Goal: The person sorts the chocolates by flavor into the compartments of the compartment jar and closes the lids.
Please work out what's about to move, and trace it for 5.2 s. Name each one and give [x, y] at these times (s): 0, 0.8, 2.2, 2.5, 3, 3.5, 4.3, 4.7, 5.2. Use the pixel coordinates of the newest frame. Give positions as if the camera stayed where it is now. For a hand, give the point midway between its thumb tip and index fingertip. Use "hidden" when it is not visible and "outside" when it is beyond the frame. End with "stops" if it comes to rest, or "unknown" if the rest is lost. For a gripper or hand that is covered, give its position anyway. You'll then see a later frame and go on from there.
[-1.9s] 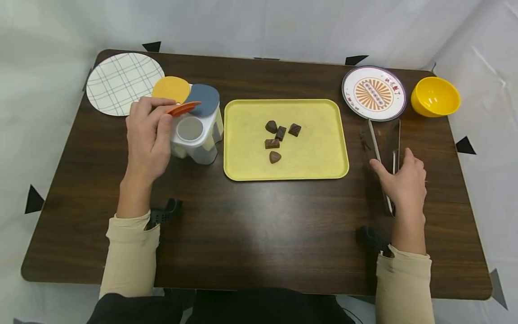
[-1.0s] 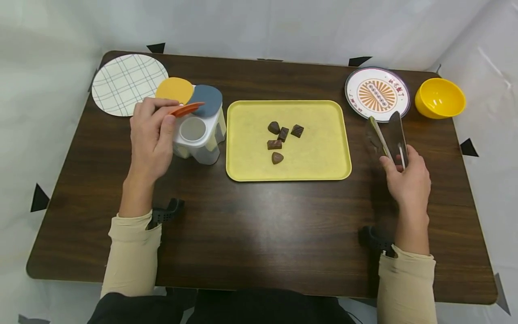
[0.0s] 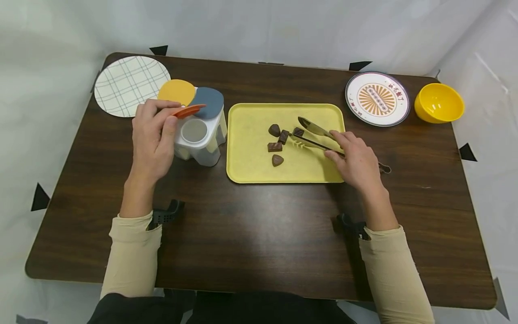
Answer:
metal tongs: [333, 144] [332, 142] [329, 139] [329, 138] [301, 129] [241, 129] [234, 126] [252, 126] [316, 122]
square dark chocolate: [298, 132] [298, 132] [294, 131] [294, 127] [263, 118] [196, 127] hidden hidden hidden
right hand: [327, 143] [326, 140] [322, 138] [322, 136] [298, 128] [242, 130] [236, 128] [254, 126] [309, 122]

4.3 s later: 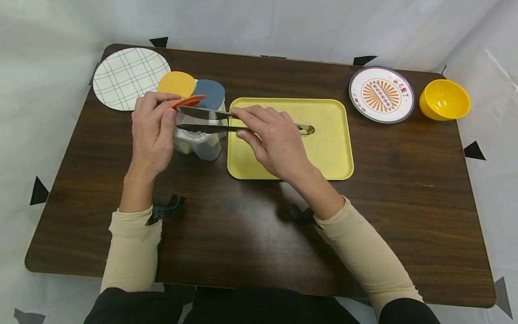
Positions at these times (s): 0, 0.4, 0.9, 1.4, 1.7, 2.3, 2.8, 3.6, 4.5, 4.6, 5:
metal tongs: [236, 122] [255, 122] [320, 118] [321, 137] [319, 136] [320, 133] [314, 122] [241, 123] [246, 124] [256, 121] [309, 117]
rectangular dark chocolate: [285, 133] [285, 133] [285, 133] [285, 133] [285, 133] [284, 126] [274, 109] [195, 122] hidden hidden hidden
right hand: [237, 124] [256, 122] [312, 118] [314, 135] [313, 136] [313, 132] [309, 122] [242, 125] [248, 125] [258, 122] [303, 117]

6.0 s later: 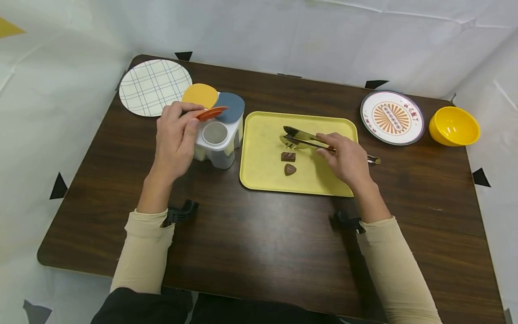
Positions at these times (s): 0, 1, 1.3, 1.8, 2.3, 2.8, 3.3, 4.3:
metal tongs: [324, 145] [310, 137] [302, 136] [305, 135] [299, 124] [262, 130] [255, 130] [278, 137]
rounded dark chocolate: [290, 139] [273, 126] [273, 126] [274, 130] [259, 109] [220, 128] [215, 127] hidden
right hand: [316, 144] [305, 136] [296, 135] [298, 135] [296, 124] [262, 134] [255, 132] [277, 139]

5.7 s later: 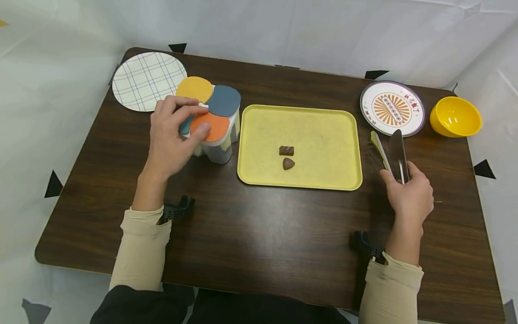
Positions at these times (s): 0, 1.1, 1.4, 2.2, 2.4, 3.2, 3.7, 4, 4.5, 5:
compartment jar with colored flip lids: [206, 119] [206, 118] [207, 118] [207, 119] [206, 119] [207, 119] [206, 119] [205, 120] [202, 120] [204, 129]
left hand: [213, 121] [213, 121] [214, 122] [214, 122] [215, 122] [212, 120] [206, 117] [202, 117] [207, 127] [205, 128]
right hand: [391, 164] [379, 147] [280, 146] [225, 143] [225, 142] [224, 142] [224, 143] [226, 138] [226, 124] [227, 149]

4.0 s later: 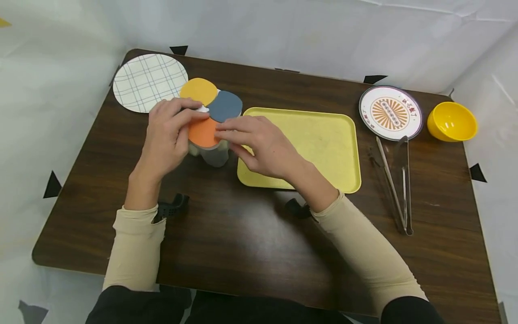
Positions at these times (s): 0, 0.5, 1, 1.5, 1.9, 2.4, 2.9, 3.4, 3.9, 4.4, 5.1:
left hand: [203, 119] [209, 129] [206, 130] [204, 124] [207, 124] [213, 127] [213, 128] [212, 123] stops
right hand: [227, 140] [227, 126] [228, 151] [219, 150] [217, 148] [218, 144] [218, 134] [222, 125] [303, 133] [396, 164] [389, 171]

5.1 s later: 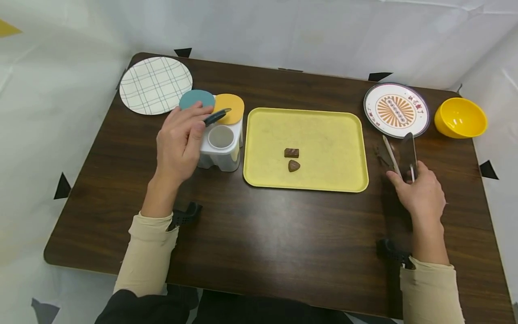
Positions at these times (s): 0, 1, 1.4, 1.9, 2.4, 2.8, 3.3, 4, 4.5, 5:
metal tongs: [406, 173] [354, 167] [336, 163] [330, 161] [331, 160] [330, 154] [340, 150] [342, 161] [344, 160] [342, 156]
rectangular brown chocolate: [291, 153] [291, 153] [291, 153] [291, 153] [291, 153] [284, 151] [308, 151] [308, 151] [307, 152] [304, 148]
right hand: [395, 169] [342, 160] [324, 159] [318, 158] [318, 157] [316, 151] [325, 148] [329, 156] [331, 157] [329, 152]

